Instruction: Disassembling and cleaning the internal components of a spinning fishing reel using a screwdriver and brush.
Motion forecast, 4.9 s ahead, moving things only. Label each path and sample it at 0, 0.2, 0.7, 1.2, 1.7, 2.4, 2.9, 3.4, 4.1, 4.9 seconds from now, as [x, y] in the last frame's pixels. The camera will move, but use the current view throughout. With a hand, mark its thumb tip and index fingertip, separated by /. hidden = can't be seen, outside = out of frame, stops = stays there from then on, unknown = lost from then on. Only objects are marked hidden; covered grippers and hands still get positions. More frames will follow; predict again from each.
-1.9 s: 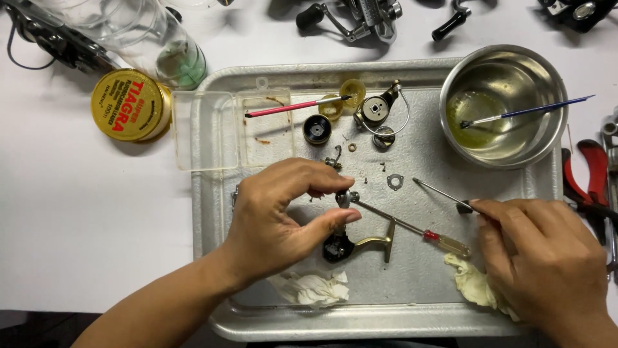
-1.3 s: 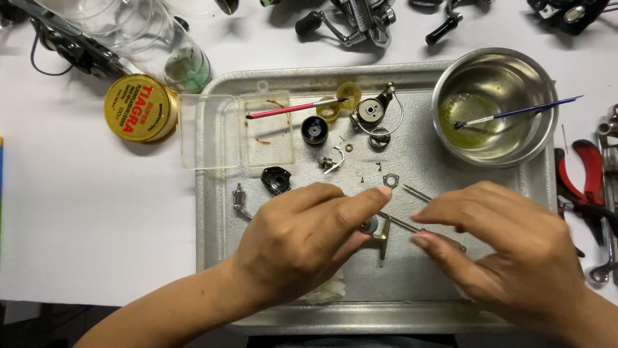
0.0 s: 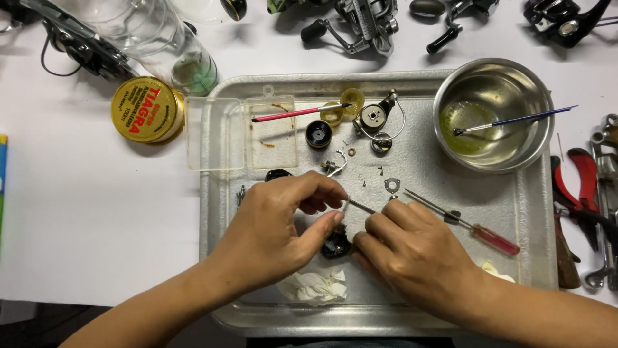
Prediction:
black and gold reel body: [336, 244] [339, 234] [367, 205] [368, 208] [372, 233] [373, 234] [375, 233] [376, 229] [379, 225] [373, 221]
left hand: [340, 216]/[342, 204] [353, 191]/[358, 169] [352, 182]/[375, 173] [356, 192]/[367, 188] [364, 209]/[371, 209] [365, 210]/[368, 215] [365, 210]/[369, 215] [361, 214]/[370, 213] [363, 218]/[373, 213] [360, 230]/[365, 214]
right hand: [348, 247]/[369, 243] [355, 239]/[366, 232] [409, 197]/[394, 189] [387, 223]/[398, 197] [404, 199]/[391, 185] [397, 205]/[391, 205] [399, 205]/[394, 205] [403, 205]/[398, 200] [414, 199]/[400, 191] [397, 201]/[391, 185]

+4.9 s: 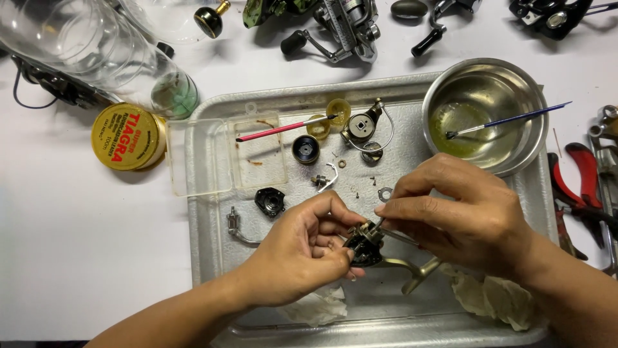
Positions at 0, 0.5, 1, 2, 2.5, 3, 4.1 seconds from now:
black and gold reel body: [365, 246] [312, 198] [322, 202] [336, 216] [336, 222] [336, 223] [343, 226]
small silver gear with bearing: [385, 214] [385, 214] [378, 223] [364, 241] [346, 236] [348, 234] [356, 236]
left hand: [354, 252]/[358, 234] [306, 208]/[288, 186] [318, 218]/[302, 192] [330, 232]/[329, 202] [334, 235]/[331, 206] [337, 243]/[333, 211] [335, 246]/[336, 213]
right hand: [388, 225]/[381, 208] [411, 210]/[405, 199] [395, 238]/[394, 230] [365, 255]/[368, 240] [350, 244]/[348, 228] [349, 237]/[360, 223] [356, 237]/[361, 228]

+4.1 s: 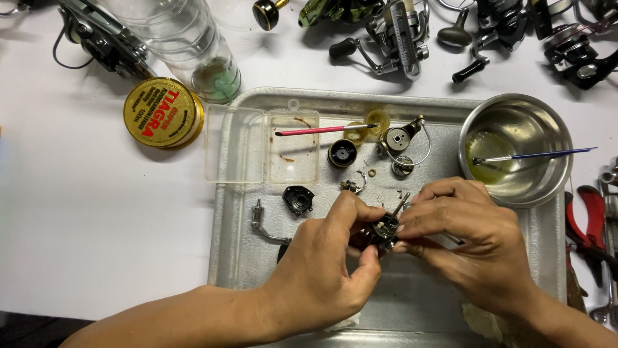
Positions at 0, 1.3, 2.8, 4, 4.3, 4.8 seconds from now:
black and gold reel body: [382, 233] [396, 243] [411, 243] [405, 236] [402, 232] [401, 228]
small silver gear with bearing: [391, 245] hidden [419, 254] [426, 238] [425, 236] [425, 228]
left hand: [375, 252]/[377, 219] [376, 260]/[393, 224] [400, 251]/[409, 216] [395, 260]/[383, 223] [397, 257]/[392, 220] [392, 244]/[387, 214]
right hand: [393, 245]/[401, 237] [401, 257]/[401, 238] [429, 248]/[434, 236] [422, 245]/[434, 230] [415, 243]/[433, 232] [422, 234]/[428, 216]

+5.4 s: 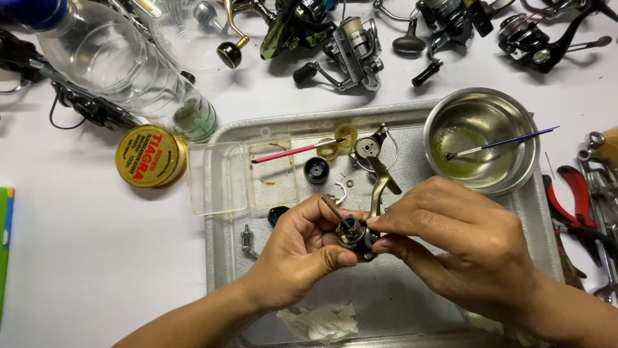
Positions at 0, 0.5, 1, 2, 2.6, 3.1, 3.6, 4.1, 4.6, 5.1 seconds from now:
left hand: [356, 257]/[345, 232] [356, 255]/[337, 230] [356, 256]/[341, 229] [360, 256]/[344, 232] [355, 244]/[344, 228] [355, 245]/[347, 228] [355, 245]/[347, 224] [357, 250]/[347, 224] [364, 254]/[350, 231] [361, 247]/[355, 225]
right hand: [371, 243]/[374, 223] [369, 243]/[374, 223] [374, 241]/[368, 216] [383, 246]/[376, 225] [375, 240]/[374, 211] [378, 243]/[376, 219] [381, 232]/[379, 218] [379, 235]/[381, 220] [379, 236]/[385, 233] [375, 237]/[382, 228]

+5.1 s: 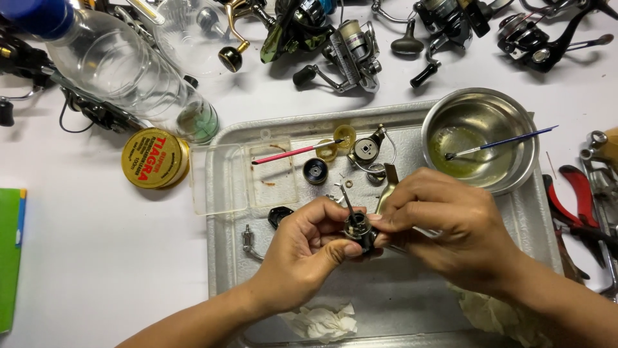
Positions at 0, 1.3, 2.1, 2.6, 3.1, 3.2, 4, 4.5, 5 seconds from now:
black and gold reel body: [361, 233] [354, 226] [354, 228] [354, 229] [358, 226] [358, 227] [357, 232] [363, 225] [360, 250]
left hand: [357, 247]/[351, 226] [357, 238]/[360, 208] [358, 237]/[367, 216] [358, 238]/[366, 217] [362, 240]/[371, 210] [362, 240]/[371, 212] [356, 244]/[368, 218] [338, 225]/[354, 197] [350, 252]/[354, 227]
right hand: [369, 237]/[376, 228] [366, 235]/[366, 217] [366, 234]/[372, 225] [368, 236]/[372, 228] [371, 232]/[377, 225] [371, 231]/[377, 225] [372, 235]/[379, 226] [394, 227]/[387, 210] [389, 254]/[376, 253]

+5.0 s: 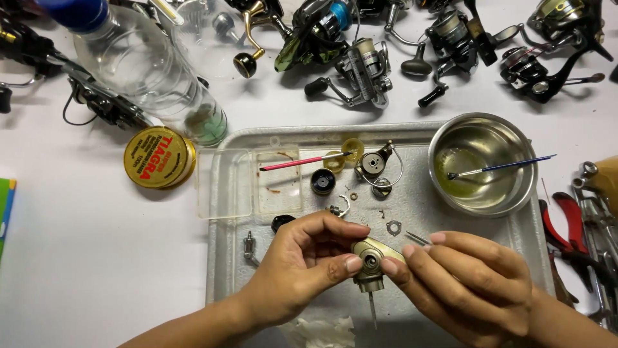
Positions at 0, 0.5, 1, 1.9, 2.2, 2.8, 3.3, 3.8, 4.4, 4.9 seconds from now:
black and gold reel body: [371, 262] [368, 260] [375, 281] [378, 270] [377, 267] [376, 265] [376, 264] [374, 262] [369, 266] [370, 258]
left hand: [360, 263]/[363, 239] [360, 263]/[359, 238] [370, 292]/[370, 267] [369, 284]/[361, 262] [372, 283]/[360, 261] [374, 283]/[360, 255] [375, 286]/[361, 258] [372, 279]/[350, 256] [370, 280]/[340, 250] [371, 273]/[354, 241]
right hand: [401, 268]/[389, 266] [406, 271]/[384, 259] [398, 267]/[387, 259] [379, 293]/[396, 268] [377, 287]/[390, 269] [378, 283]/[389, 263] [381, 279]/[393, 266] [384, 288]/[394, 265] [380, 287]/[388, 269] [383, 279]/[386, 259]

